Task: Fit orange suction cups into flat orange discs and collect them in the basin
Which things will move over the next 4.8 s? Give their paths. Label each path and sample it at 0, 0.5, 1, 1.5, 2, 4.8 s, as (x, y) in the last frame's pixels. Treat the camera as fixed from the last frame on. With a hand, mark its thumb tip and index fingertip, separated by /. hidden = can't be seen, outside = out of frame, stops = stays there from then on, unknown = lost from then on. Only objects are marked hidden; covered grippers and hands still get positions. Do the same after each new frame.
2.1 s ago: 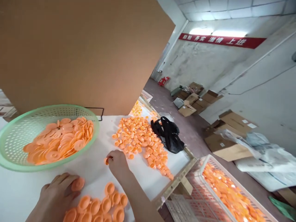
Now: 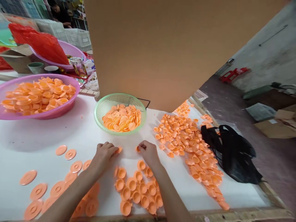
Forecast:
flat orange disc: (119, 150) (123, 147) (119, 143) (133, 167) (133, 167) hidden
orange suction cup: (138, 149) (126, 146) (120, 142) (133, 166) (133, 166) hidden
flat orange disc: hidden hidden hidden (112, 173) (115, 159) hidden
left hand: (116, 151)/(118, 153) (121, 148)/(123, 146) (121, 145)/(122, 147) (112, 174)/(117, 172) (113, 160)/(115, 154) (104, 161)/(106, 150)
right hand: (141, 147)/(139, 147) (128, 145)/(128, 145) (127, 145)/(125, 146) (141, 156)/(137, 157) (147, 140)/(146, 141) (156, 144)/(156, 137)

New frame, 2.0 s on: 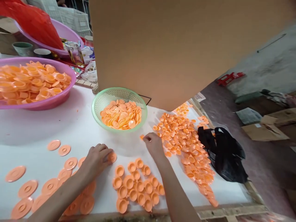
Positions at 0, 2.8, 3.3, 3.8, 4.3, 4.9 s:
flat orange disc: hidden hidden (86, 170) (113, 153) (115, 154) (114, 152)
orange suction cup: hidden hidden (145, 142) (129, 148) (117, 153) (115, 151)
left hand: (110, 158)/(113, 151) (100, 158)/(103, 147) (87, 160)/(91, 158) (110, 156)/(113, 154) (114, 155)/(116, 152) (112, 151)/(111, 156)
right hand: (146, 138)/(145, 139) (154, 142)/(155, 135) (142, 140)/(140, 140) (129, 146)/(130, 145) (118, 151)/(119, 152) (117, 151)/(117, 155)

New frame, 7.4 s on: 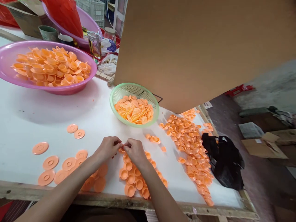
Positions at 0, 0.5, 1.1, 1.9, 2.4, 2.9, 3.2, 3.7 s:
flat orange disc: (121, 149) (122, 150) (121, 155) stops
orange suction cup: (122, 149) (123, 150) (121, 155) stops
orange suction cup: hidden hidden (129, 138) (120, 138) (119, 138) hidden hidden hidden
flat orange disc: (80, 134) (80, 134) (80, 134) (80, 134) (80, 134) (102, 137) (118, 139) (118, 139)
orange suction cup: hidden hidden hidden hidden hidden (157, 139) (154, 140) (140, 147)
left hand: (121, 145)/(122, 148) (120, 145)/(121, 150) (116, 143)/(118, 140) (117, 140)/(119, 140) (117, 138)/(117, 142) (102, 138)/(103, 139) (120, 141)/(123, 139) (120, 140)/(120, 136)
right hand: (125, 147)/(124, 149) (126, 148)/(123, 150) (129, 137)/(129, 135) (121, 138)/(122, 139) (122, 138)/(119, 140) (157, 142)/(152, 136) (155, 142)/(150, 139) (142, 148)/(139, 141)

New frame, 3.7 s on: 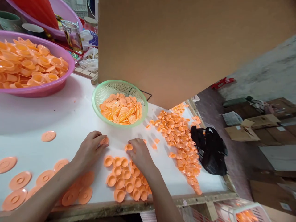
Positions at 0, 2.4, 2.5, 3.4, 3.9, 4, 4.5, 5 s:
handful of assembled orange suction cups: hidden (107, 178) (107, 178) (120, 190) (106, 193) (106, 193) (111, 191) (54, 145)
right hand: (131, 148)/(128, 141) (115, 120)/(119, 126) (133, 145)/(133, 150) (124, 193)/(128, 164) (120, 182)/(121, 171) (121, 182)/(122, 173) (120, 186)/(115, 177) (90, 139)/(84, 130)

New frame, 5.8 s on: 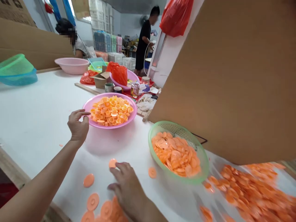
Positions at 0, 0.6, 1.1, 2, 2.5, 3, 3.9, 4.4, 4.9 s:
flat orange disc: (113, 163) (113, 163) (113, 163) (113, 163) (113, 163) (113, 163) (113, 163) (118, 160) (128, 169)
left hand: (86, 114)/(90, 111) (138, 210)/(143, 186) outside outside outside (125, 205)/(132, 203) (140, 172)/(142, 172) (118, 162)/(121, 161) (132, 184)/(134, 180)
right hand: (110, 183)/(109, 169) outside outside outside outside (159, 213)/(152, 204) (170, 189)/(166, 188) (200, 214)/(195, 208) outside

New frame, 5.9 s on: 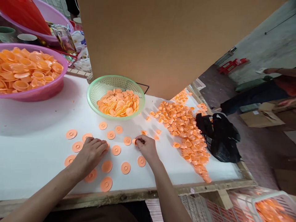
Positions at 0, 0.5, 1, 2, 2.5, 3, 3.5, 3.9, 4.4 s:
flat orange disc: (116, 150) (126, 140) (128, 141) (133, 138) stops
orange suction cup: (135, 142) (130, 140) (129, 140) (133, 137) stops
orange suction cup: hidden hidden hidden hidden hidden (157, 138) (128, 169) (127, 165) (127, 163)
left hand: (105, 148)/(107, 149) (116, 142)/(118, 146) (123, 139)/(125, 142) (135, 158)/(139, 162) (141, 160)/(140, 163) (121, 162)/(124, 164) (121, 166)/(121, 169) (123, 169)/(124, 171) (124, 166)/(120, 171)
right hand: (138, 141)/(135, 141) (130, 139)/(131, 139) (130, 140)/(130, 141) (146, 161)/(146, 162) (145, 161)/(145, 166) (155, 139)/(157, 137) (129, 168)/(130, 172) (129, 166)/(129, 171) (129, 166)/(127, 172)

